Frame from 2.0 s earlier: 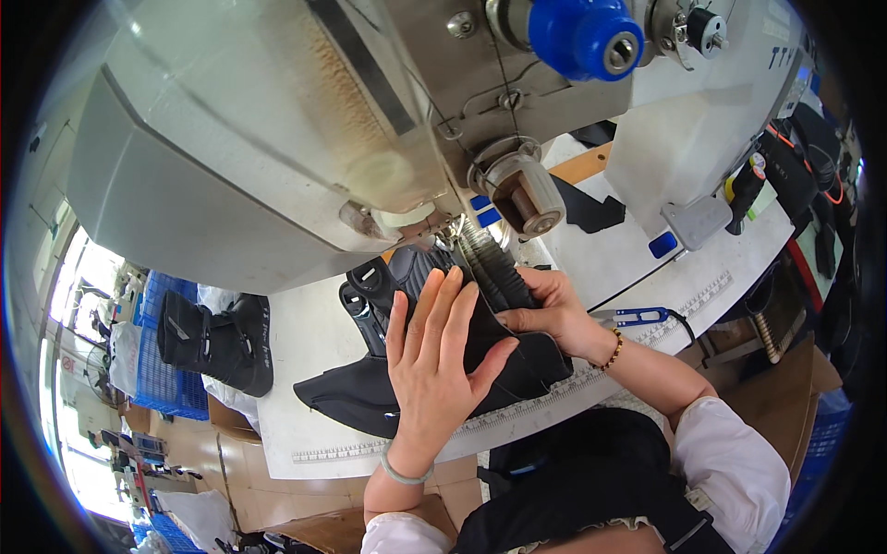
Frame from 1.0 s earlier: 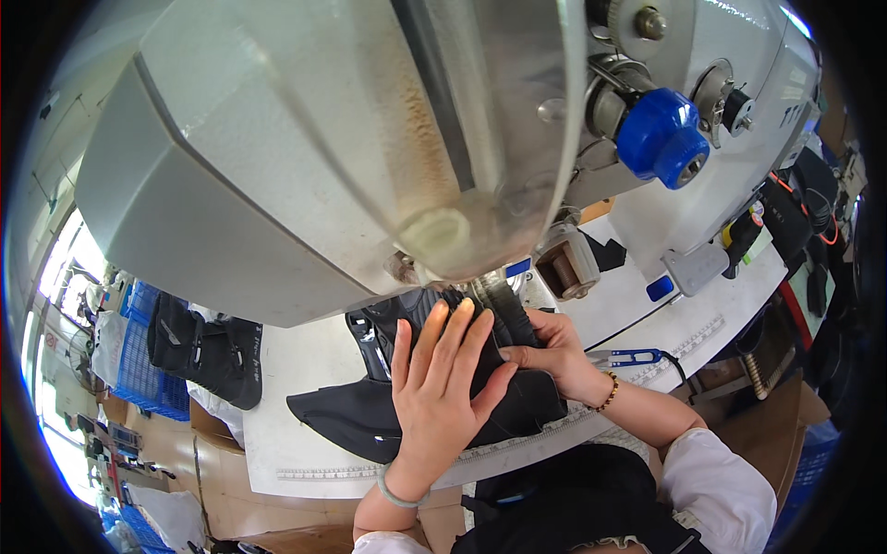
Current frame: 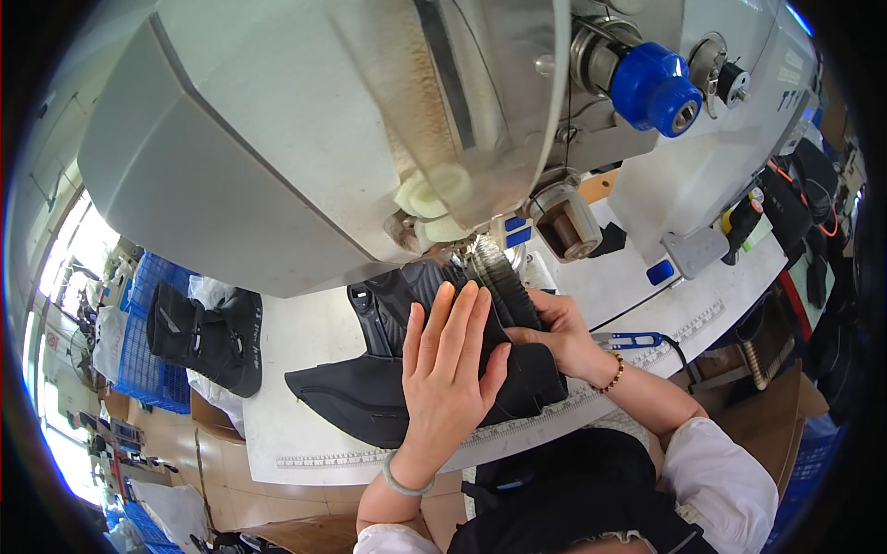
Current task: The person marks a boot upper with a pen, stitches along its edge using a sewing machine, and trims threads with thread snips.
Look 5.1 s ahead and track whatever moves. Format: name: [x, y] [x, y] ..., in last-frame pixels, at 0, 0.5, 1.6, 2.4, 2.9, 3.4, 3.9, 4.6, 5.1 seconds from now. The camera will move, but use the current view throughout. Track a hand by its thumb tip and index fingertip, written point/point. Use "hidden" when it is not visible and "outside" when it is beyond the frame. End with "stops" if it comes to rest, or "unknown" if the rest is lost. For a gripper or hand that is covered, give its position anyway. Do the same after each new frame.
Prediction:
right hand: [502, 337]/[490, 311] [501, 340]/[487, 311] [505, 331]/[488, 305] [473, 252]/[490, 242] [488, 245]/[500, 238] [488, 260]/[495, 250] [526, 298]/[527, 293] [500, 321]/[484, 298] [502, 328]/[488, 302]

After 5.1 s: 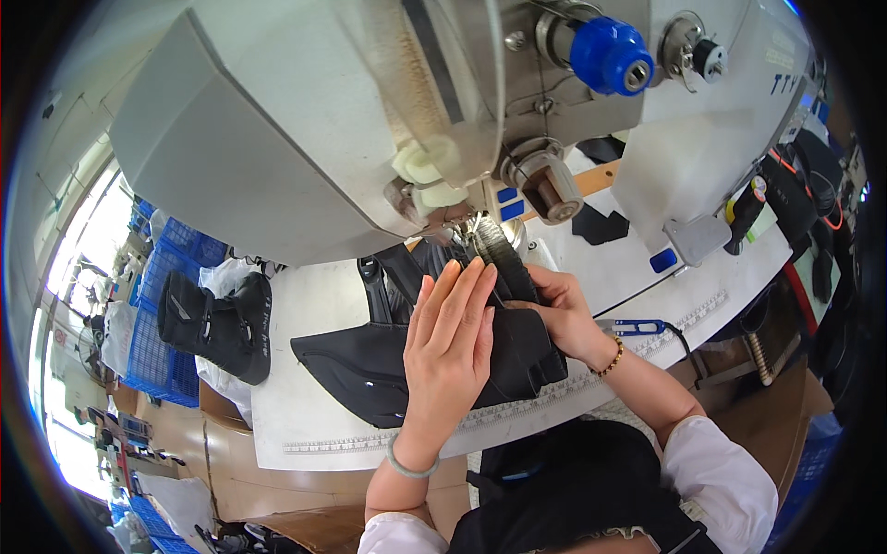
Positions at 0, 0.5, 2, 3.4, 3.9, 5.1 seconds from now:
left hand: [479, 311]/[488, 273] [480, 315]/[487, 275] [515, 346]/[479, 282] [501, 337]/[473, 285] [516, 352]/[495, 292] [509, 337]/[491, 277]
right hand: [504, 310]/[490, 285] [505, 314]/[495, 293] [523, 334]/[490, 296] [515, 327]/[493, 293] [518, 330]/[495, 301] [514, 322]/[494, 290]

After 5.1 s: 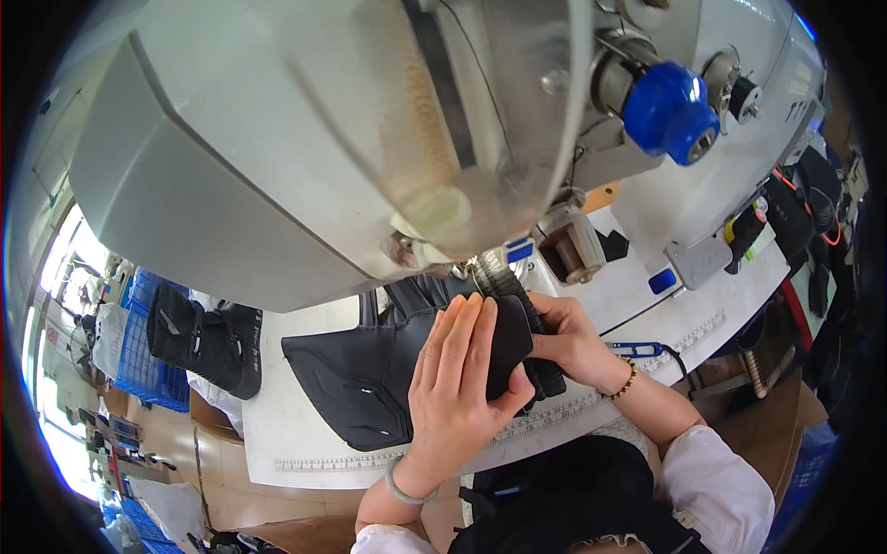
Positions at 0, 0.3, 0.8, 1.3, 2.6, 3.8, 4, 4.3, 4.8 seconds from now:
black boot upper: [405, 363] [413, 356] [422, 358] [421, 360] [406, 365] stops
left hand: [506, 366]/[489, 306] [488, 397]/[480, 343] [465, 405]/[483, 357] [465, 414]/[479, 358] [504, 386]/[494, 323] [501, 361]/[489, 308] [502, 363]/[489, 310] [495, 363]/[491, 311] [509, 362]/[489, 308]
right hand: [511, 349]/[491, 316] [518, 386]/[502, 346] [543, 403]/[531, 386] [534, 401]/[527, 382] [516, 400]/[493, 364] [514, 380]/[497, 360] [514, 381]/[500, 362] [517, 382]/[500, 364] [521, 384]/[504, 364]

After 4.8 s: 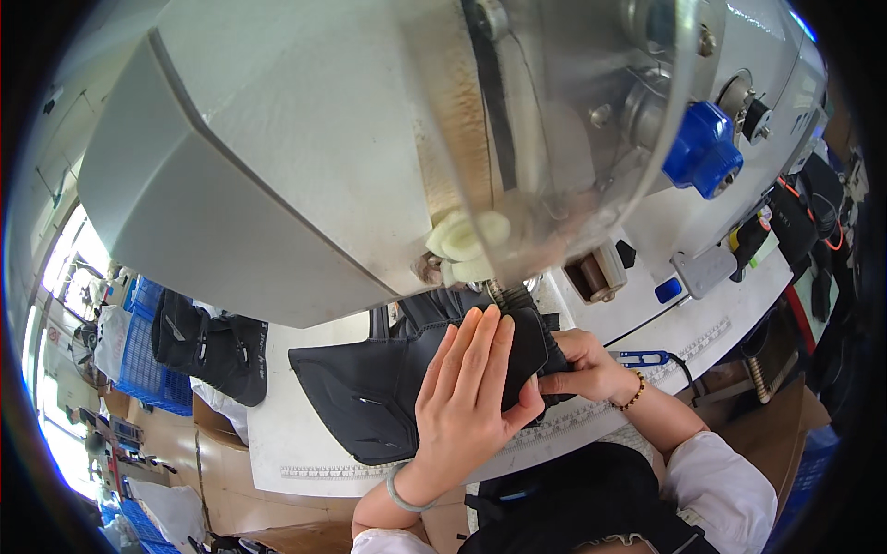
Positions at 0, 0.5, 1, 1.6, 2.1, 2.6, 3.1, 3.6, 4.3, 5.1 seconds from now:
black boot upper: [416, 371] [415, 372] [416, 366] [415, 368] [416, 364] [413, 362] [409, 358] [408, 353] [404, 347] [413, 342]
left hand: [521, 373]/[503, 320] [511, 363]/[500, 310] [505, 362]/[503, 316] [513, 360]/[504, 316] [500, 358]/[511, 309] [499, 354]/[507, 305] [497, 348]/[506, 302] [497, 341]/[508, 299] [484, 348]/[503, 307] [504, 354]/[492, 304]
right hand: [532, 394]/[516, 375] [528, 381]/[512, 362] [526, 378]/[505, 351] [526, 379]/[506, 355] [519, 375]/[501, 355] [517, 375]/[495, 352] [511, 373]/[492, 353] [503, 374]/[488, 353] [491, 375]/[477, 354] [477, 364]/[465, 338]

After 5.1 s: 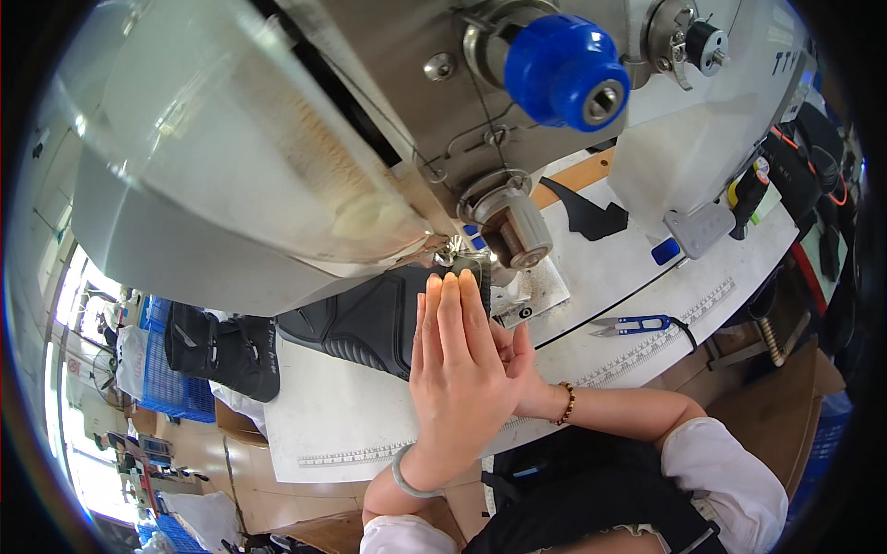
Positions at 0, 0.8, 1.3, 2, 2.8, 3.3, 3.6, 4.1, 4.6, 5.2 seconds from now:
black boot upper: [398, 321] [398, 320] [401, 319] [393, 322] [398, 318] [400, 310] [404, 306] [414, 305] [416, 304] [424, 307]
left hand: [489, 326]/[468, 277] [478, 332]/[467, 279] [464, 334]/[474, 282] [477, 320]/[474, 276] [472, 315]/[479, 280] [450, 315]/[465, 282] [443, 309]/[463, 283] [439, 301]/[458, 282] [456, 301]/[455, 286] [447, 318]/[416, 292]
right hand: [466, 338]/[453, 314] [507, 314]/[483, 292] [478, 304]/[476, 304] [495, 289]/[493, 294] [507, 200]/[505, 226] [504, 203]/[501, 227] [509, 202]/[511, 223] [515, 209]/[512, 229] [494, 279]/[471, 265] [501, 273]/[479, 271]

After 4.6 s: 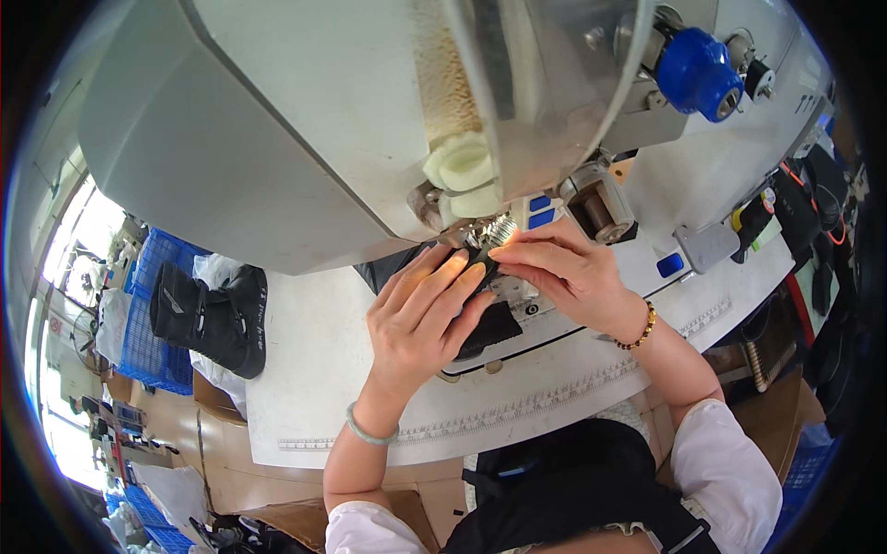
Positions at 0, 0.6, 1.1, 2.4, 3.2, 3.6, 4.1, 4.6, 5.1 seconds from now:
left hand: [472, 288]/[475, 272] [459, 305]/[435, 274] [471, 287]/[475, 260] [435, 313]/[437, 272] [480, 285]/[468, 270] [468, 283]/[476, 263] [465, 279]/[471, 259] [460, 283]/[471, 258] [466, 278]/[475, 260]
right hand: [514, 269]/[496, 251] [519, 265]/[501, 259] [515, 269]/[504, 255] [514, 274]/[511, 252] [512, 273]/[501, 255] [516, 264]/[508, 246] [558, 263]/[510, 260] [554, 255]/[508, 250] [520, 274]/[514, 255]

